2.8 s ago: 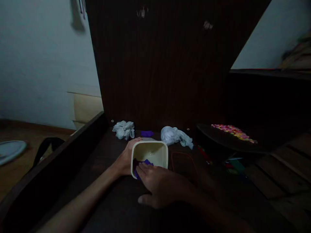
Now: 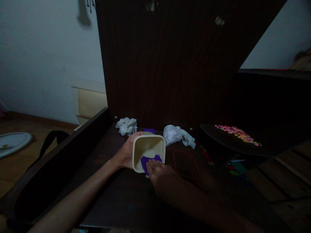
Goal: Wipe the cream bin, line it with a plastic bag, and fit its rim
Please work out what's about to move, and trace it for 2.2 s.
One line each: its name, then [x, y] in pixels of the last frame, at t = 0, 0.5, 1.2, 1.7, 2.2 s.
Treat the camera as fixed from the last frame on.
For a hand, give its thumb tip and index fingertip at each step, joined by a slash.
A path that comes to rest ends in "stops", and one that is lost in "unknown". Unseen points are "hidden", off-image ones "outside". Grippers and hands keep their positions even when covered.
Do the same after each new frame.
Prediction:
purple wiping cloth: [150, 162] [148, 163] [144, 165] [144, 160] [145, 155]

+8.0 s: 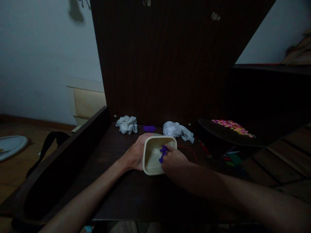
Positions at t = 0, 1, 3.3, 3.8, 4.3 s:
cream plastic bin: [158, 155] [155, 149] hidden hidden [156, 143]
purple wiping cloth: [163, 153] hidden [149, 127] [151, 124] [151, 124]
left hand: [154, 171]/[155, 139] [152, 166]/[150, 134] unknown

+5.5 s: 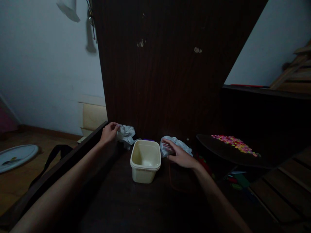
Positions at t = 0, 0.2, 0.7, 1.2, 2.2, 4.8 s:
white plastic bag: [125, 135] [124, 132] [129, 125] [128, 132] [131, 133] [140, 127]
left hand: [120, 126]/[120, 127] [120, 118]/[119, 119] [122, 108]/[121, 105] [122, 112]/[127, 111] [133, 130]/[133, 127] [116, 118]/[112, 109]
right hand: [166, 158]/[160, 139] [157, 141]/[153, 134] [134, 126]/[134, 111] [138, 124]/[136, 120] [149, 105]/[151, 107] [157, 123]/[155, 121]

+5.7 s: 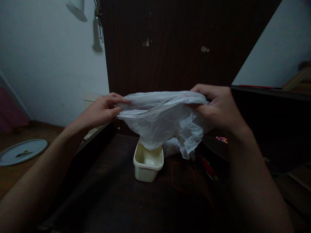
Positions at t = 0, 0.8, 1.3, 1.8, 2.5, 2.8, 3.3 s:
white plastic bag: [164, 119] [166, 142] [167, 153] [165, 157] [163, 162] [159, 162] [155, 161]
left hand: [121, 112]/[131, 107] [151, 148]/[151, 151] unknown
right hand: [184, 103]/[187, 106] [173, 129]/[173, 131] [169, 139]/[170, 139] [175, 151]/[176, 148] [178, 167]/[171, 147] [170, 135]/[173, 140] [158, 131]/[158, 133]

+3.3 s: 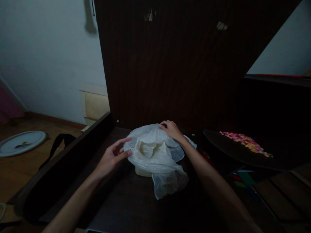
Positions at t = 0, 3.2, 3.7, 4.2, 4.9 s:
white plastic bag: [156, 156] [145, 166] [145, 168] [145, 167] [146, 165]
left hand: [133, 152]/[132, 140] [134, 144]/[133, 146] [148, 165]/[145, 164] [145, 146]/[144, 149] [146, 132]/[146, 136]

